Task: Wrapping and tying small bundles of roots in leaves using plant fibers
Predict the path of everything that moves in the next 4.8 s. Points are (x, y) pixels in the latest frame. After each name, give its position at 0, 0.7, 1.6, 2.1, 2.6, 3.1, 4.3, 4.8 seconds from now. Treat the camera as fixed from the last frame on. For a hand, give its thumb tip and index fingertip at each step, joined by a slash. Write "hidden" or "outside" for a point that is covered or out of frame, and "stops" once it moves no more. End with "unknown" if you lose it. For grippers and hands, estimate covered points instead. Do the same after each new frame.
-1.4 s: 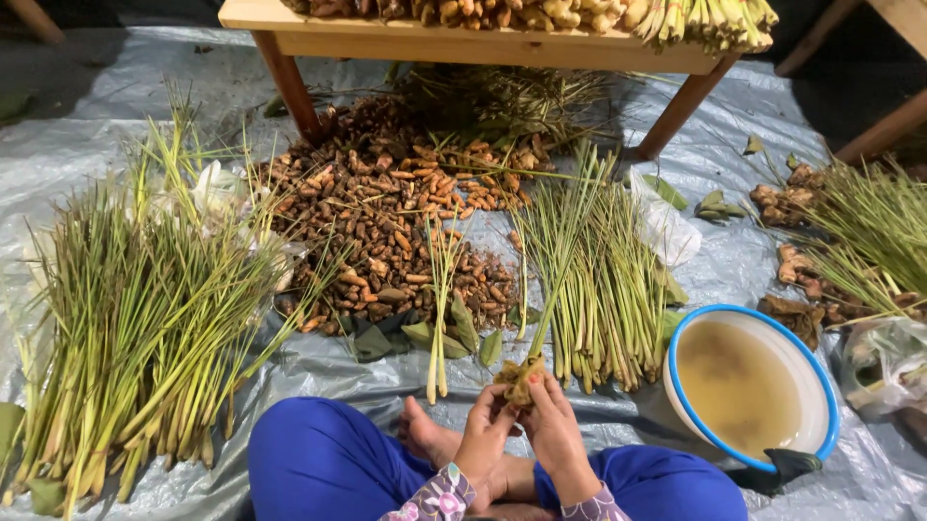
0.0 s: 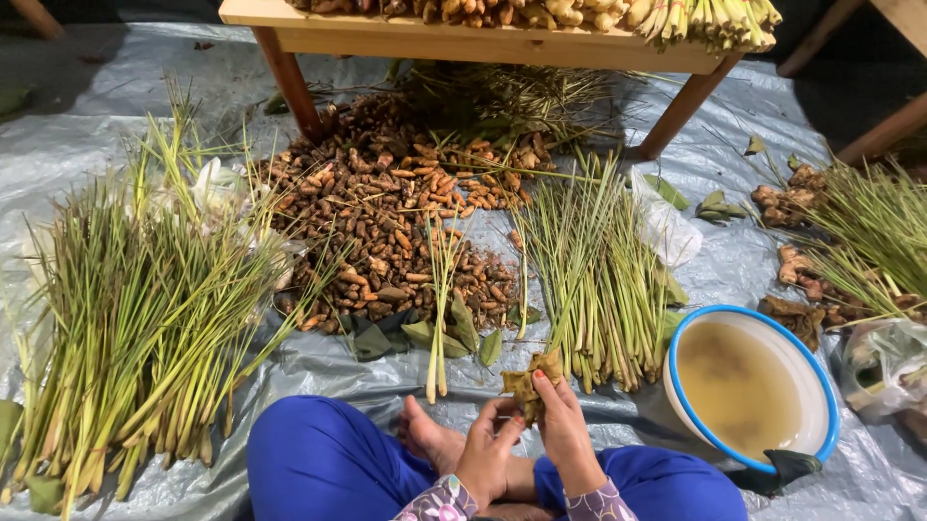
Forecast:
crumpled yellow-brown cloth: (532, 381) (523, 383) (530, 381) (527, 383) (536, 371) (533, 374) (532, 362) (538, 358)
leafy lemongrass stalk: (559, 307) (553, 315) (554, 321) (550, 324) (553, 335) (551, 335) (545, 347) (546, 356)
left hand: (522, 419)/(521, 405) (528, 413)/(530, 405) (534, 427)/(527, 429) (534, 426)/(535, 427) (534, 448)/(532, 446) (534, 422)/(538, 425) (526, 426)/(528, 425) (521, 411)/(527, 423)
right hand: (536, 375)/(528, 371) (536, 372)/(529, 365) (534, 375)/(525, 367) (531, 375)/(526, 373) (542, 368)/(536, 361) (535, 366)/(535, 381) (538, 359)/(528, 354) (544, 356)/(538, 349)

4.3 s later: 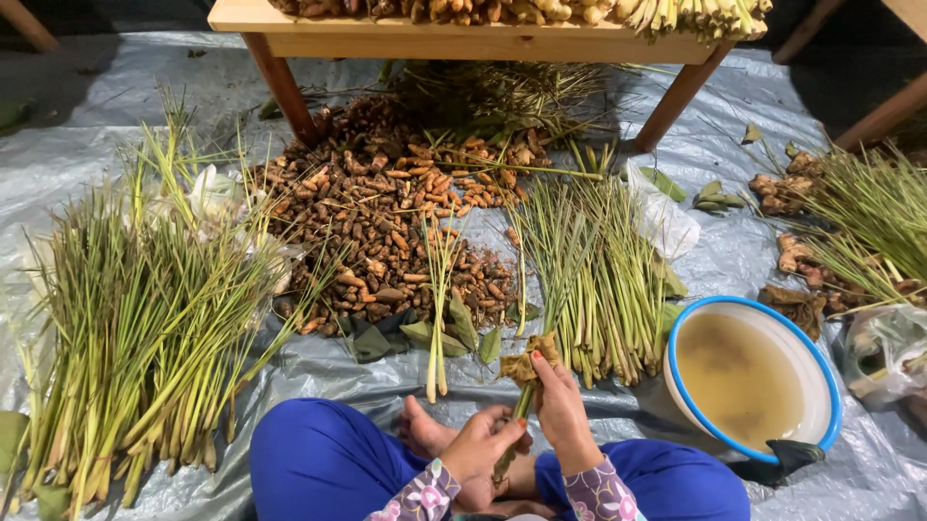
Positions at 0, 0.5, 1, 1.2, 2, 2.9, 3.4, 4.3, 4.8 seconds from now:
crumpled yellow-brown cloth: (530, 360) (537, 356) (538, 354) (538, 353) (545, 346) (549, 345) (555, 341) (566, 334) (568, 334)
leafy lemongrass stalk: (543, 344) (544, 353) (542, 354) (543, 354) (541, 364) (541, 366) (544, 367) (549, 369) (548, 374)
left hand: (526, 424)/(529, 423) (520, 409)/(527, 421) (516, 416)/(525, 428) (515, 420)/(524, 430) (507, 431)/(514, 444) (499, 437)/(501, 454) (494, 446)/(496, 460) (491, 457)/(495, 463) (490, 458)/(483, 478)
right hand: (536, 357)/(526, 352) (543, 353)/(536, 347) (540, 350)/(536, 344) (542, 350)/(538, 344) (546, 342)/(544, 335) (552, 341)/(550, 333) (559, 337)/(561, 330) (571, 330)/(573, 322) (575, 330)/(576, 324)

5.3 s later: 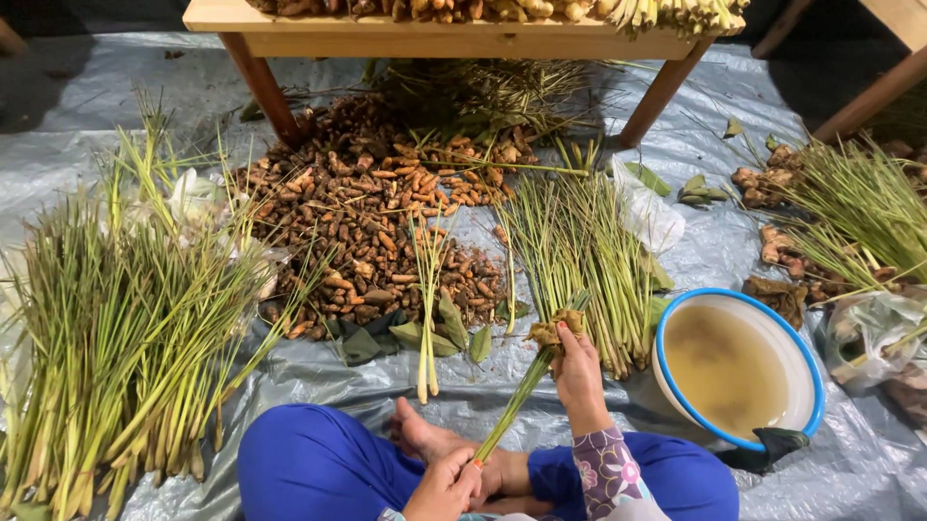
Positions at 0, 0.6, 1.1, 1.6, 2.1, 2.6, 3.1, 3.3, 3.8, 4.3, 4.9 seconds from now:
crumpled yellow-brown cloth: (555, 333) (553, 325) (557, 321) (561, 318) (561, 312) (563, 306) (562, 295) (562, 287) (584, 265) (587, 324) (525, 367)
leafy lemongrass stalk: (535, 373) (524, 371) (523, 373) (524, 371) (522, 369) (522, 368) (522, 360) (521, 356) (513, 366) (489, 330) (537, 325)
left hand: (479, 464)/(485, 470) (458, 460)/(471, 463) (457, 462)/(469, 465) (455, 460)/(467, 466) (458, 460)/(468, 463) (462, 452)/(471, 458) (469, 445)/(467, 457) (473, 438)/(462, 456) (474, 439)/(474, 454) (483, 373)/(500, 361) (518, 393)/(524, 369)
right hand: (559, 326)/(561, 321) (563, 321)/(559, 317) (563, 316)/(562, 307) (567, 314)/(567, 306) (568, 308)/(566, 301) (573, 298)/(568, 295) (571, 284)/(569, 277) (574, 275)/(569, 270) (598, 254)/(591, 243) (599, 321)/(580, 318) (528, 365)/(520, 356)

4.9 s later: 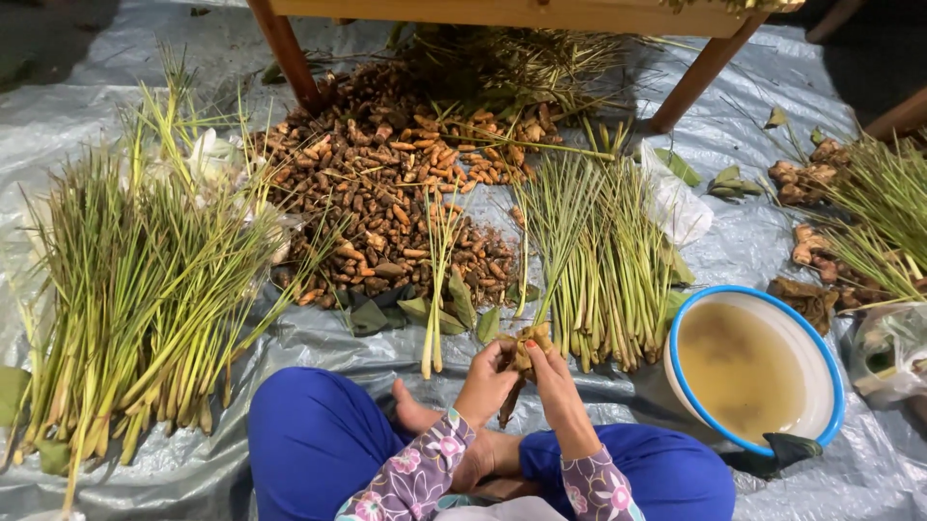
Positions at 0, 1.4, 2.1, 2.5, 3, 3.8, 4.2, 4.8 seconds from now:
crumpled yellow-brown cloth: (527, 347) (536, 350) (532, 347) (521, 352) (546, 333) (552, 326) (555, 324) (575, 308)
leafy lemongrass stalk: (543, 307) (543, 302) (548, 300) (551, 300) (560, 313) (555, 330) (550, 337) (545, 348)
left hand: (518, 373)/(526, 350) (524, 375)/(521, 359) (528, 381)/(522, 371) (523, 382)/(525, 371) (522, 401)/(521, 393) (511, 413)/(511, 402) (500, 420)/(497, 411) (478, 426)/(479, 421)
right hand: (530, 345)/(523, 336) (543, 344)/(538, 345) (548, 335)/(529, 333) (537, 342)/(527, 338) (554, 328)/(548, 321) (558, 319)/(559, 313) (559, 318)/(560, 312) (582, 301)/(582, 292)

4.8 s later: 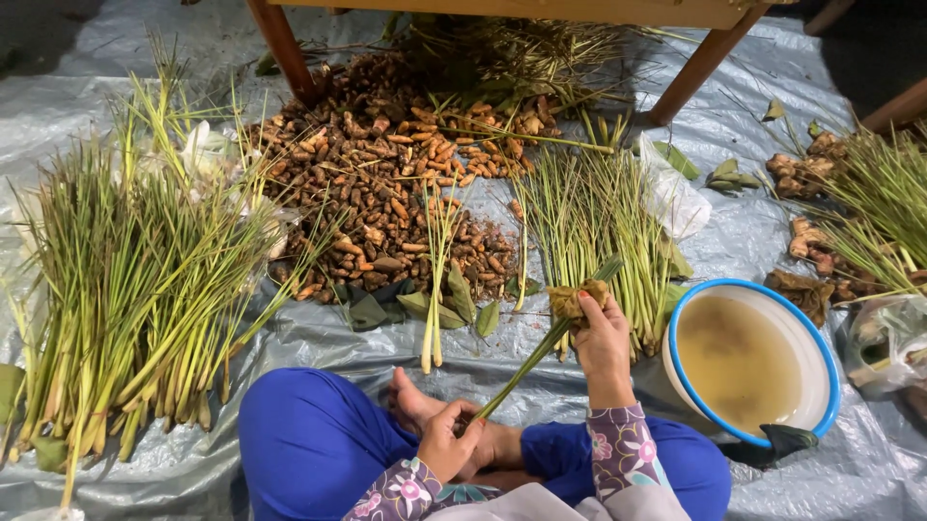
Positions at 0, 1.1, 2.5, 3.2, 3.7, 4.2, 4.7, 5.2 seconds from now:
crumpled yellow-brown cloth: (577, 302) (645, 299) (554, 360) (549, 368) (562, 354) (545, 346) (547, 344) (539, 342)
leafy lemongrass stalk: (547, 343) (496, 336) (429, 278) (441, 272) stops
thin pale lemongrass stalk: (523, 247) (523, 247) (523, 247) (501, 252) (517, 265) (568, 276) (585, 274) (577, 271)
left hand: (479, 421)/(481, 416) (466, 408)/(465, 406) (445, 312)/(432, 298) (501, 323)/(494, 326) (524, 341)/(521, 341) (547, 365)/(546, 359) (544, 369)/(548, 369) (549, 370)/(547, 370)
right hand: (584, 296)/(584, 286) (656, 297)/(652, 286) (578, 345)/(552, 345) (562, 367)/(557, 361) (584, 358)/(574, 351) (555, 359)/(562, 347) (558, 352)/(552, 345) (549, 352)/(545, 350)

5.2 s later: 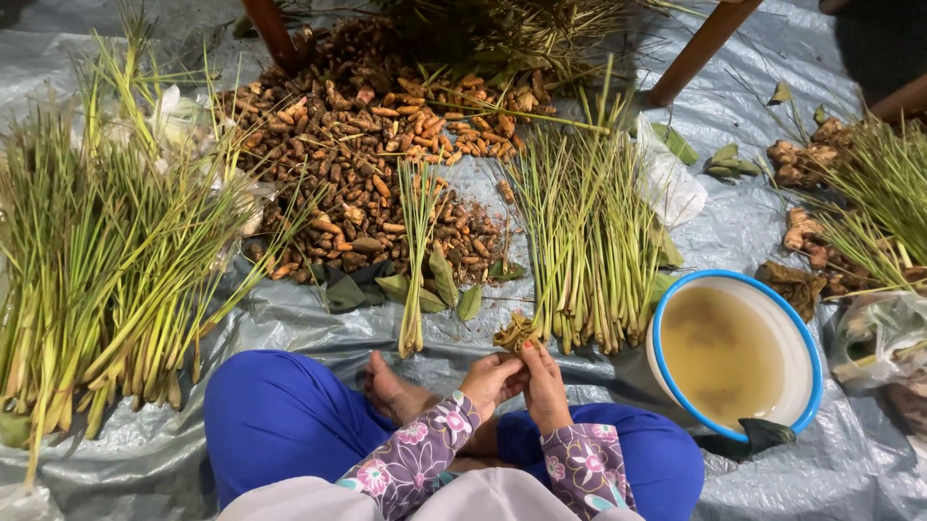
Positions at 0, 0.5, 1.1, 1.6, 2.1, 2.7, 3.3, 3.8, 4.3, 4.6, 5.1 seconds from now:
thin pale lemongrass stalk: (553, 268) (546, 272) (549, 278) (546, 282) (543, 286) (544, 295) (546, 305) (540, 311) (542, 320) (544, 323) (524, 336)
left hand: (525, 365)/(523, 365) (522, 369)/(517, 368) (528, 363)/(525, 371) (521, 372)/(523, 376) (521, 374)/(524, 382) (521, 378)/(524, 376) (514, 395)/(519, 400) (517, 375)/(522, 378) (514, 384)/(517, 390) (511, 390)/(515, 399) (512, 371)/(519, 374)

